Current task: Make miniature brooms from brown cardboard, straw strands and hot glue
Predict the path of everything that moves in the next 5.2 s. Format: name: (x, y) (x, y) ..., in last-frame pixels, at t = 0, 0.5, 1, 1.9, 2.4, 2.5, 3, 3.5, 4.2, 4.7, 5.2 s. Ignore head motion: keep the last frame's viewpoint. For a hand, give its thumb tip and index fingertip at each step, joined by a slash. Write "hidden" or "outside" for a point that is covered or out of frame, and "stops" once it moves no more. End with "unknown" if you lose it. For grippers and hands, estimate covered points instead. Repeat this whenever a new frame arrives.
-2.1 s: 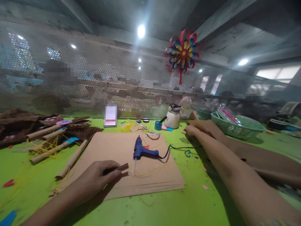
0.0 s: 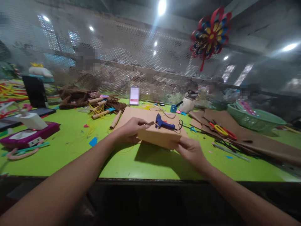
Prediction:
blue hot glue gun: (162, 123) (162, 123) (162, 123) (162, 123) (162, 123) (162, 123) (162, 123) (162, 123) (162, 123) (162, 123) (164, 116)
folded dark brown cardboard strip: hidden hidden hidden (149, 123) (155, 141) (152, 146) (149, 155) (142, 157) (148, 152) (153, 132) (139, 107)
small tan cardboard sheet: (159, 137) (160, 136) (158, 136) (158, 149) (153, 153) (153, 157) (149, 156) (148, 156) (153, 150) hidden hidden
right hand: (171, 144)/(167, 141) (171, 127)/(178, 136) (173, 136)/(171, 131) (164, 159)/(159, 158) (159, 163)/(154, 162) (164, 163)/(156, 163) (160, 158)/(156, 162) (161, 159)/(156, 162) (163, 164)/(159, 161) (172, 116)/(170, 118) (167, 123)/(167, 122)

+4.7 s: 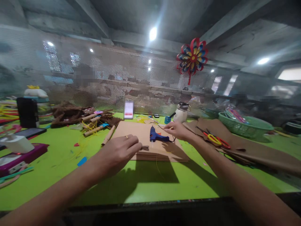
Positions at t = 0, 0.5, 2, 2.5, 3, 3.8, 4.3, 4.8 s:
blue hot glue gun: (156, 136) (158, 130) (160, 136) (161, 138) (163, 141) (159, 142) stops
folded dark brown cardboard strip: (144, 148) (130, 125) (143, 153) stops
left hand: (136, 150)/(140, 150) (127, 129)/(130, 125) (142, 152)/(146, 154) (146, 152)/(145, 153) (143, 152)/(142, 153) stops
right hand: (165, 130)/(163, 131) (161, 136)/(161, 135) (162, 137)/(161, 144) (164, 137)/(161, 145) (165, 141)/(167, 151) (161, 143)/(169, 152) (162, 142)/(169, 150) (162, 142)/(170, 149)

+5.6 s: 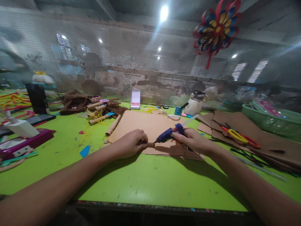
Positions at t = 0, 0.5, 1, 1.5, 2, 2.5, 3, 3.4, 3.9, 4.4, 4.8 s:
blue hot glue gun: (170, 133) (172, 133) (174, 128) (175, 128) (174, 129) (174, 130) (173, 133) (172, 134) stops
left hand: (149, 144)/(147, 146) (150, 144)/(147, 147) (150, 142)/(146, 143) (149, 146)/(149, 146) (149, 145)/(151, 144) (150, 141)/(148, 145) (149, 142)/(147, 145) (149, 143)/(147, 146) (151, 151)/(148, 146) (146, 147)/(148, 148) (146, 148)/(146, 149)
right hand: (173, 134)/(182, 143) (174, 133)/(182, 143) (178, 127)/(177, 136) (178, 126)/(178, 136) (178, 127)/(179, 138) (178, 128)/(177, 137) (177, 130)/(178, 142) (175, 133)/(177, 145) (173, 134)/(176, 146) stops

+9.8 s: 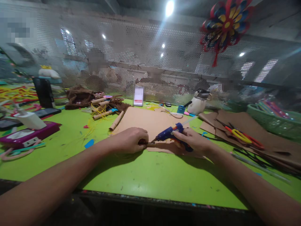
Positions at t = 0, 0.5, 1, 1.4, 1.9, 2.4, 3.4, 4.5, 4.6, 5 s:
blue hot glue gun: (171, 132) (170, 133) (172, 133) (172, 133) (174, 133) (175, 131) (184, 124) (181, 139) (177, 146) (174, 149)
right hand: (173, 132)/(178, 144) (173, 134)/(180, 146) (174, 133)/(181, 144) (174, 134)/(178, 144) (176, 133)/(179, 143) (177, 132)/(178, 140) (181, 130)/(179, 127) (179, 146)/(176, 142) (176, 152)/(174, 149) (173, 155)/(172, 152)

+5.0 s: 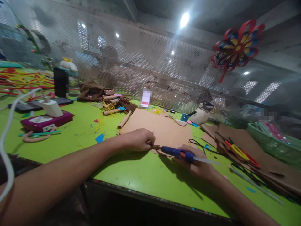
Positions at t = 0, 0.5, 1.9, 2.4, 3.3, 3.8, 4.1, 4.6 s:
blue hot glue gun: (179, 154) (178, 155) (180, 158) (178, 154) (182, 150) (179, 149) (178, 148) (188, 147)
right hand: (178, 159)/(176, 156) (177, 161)/(175, 158) (181, 163)/(179, 160) (177, 159)/(177, 158) (180, 155)/(180, 156) (177, 155)/(177, 155) (177, 153)/(176, 155) (184, 151)/(182, 153)

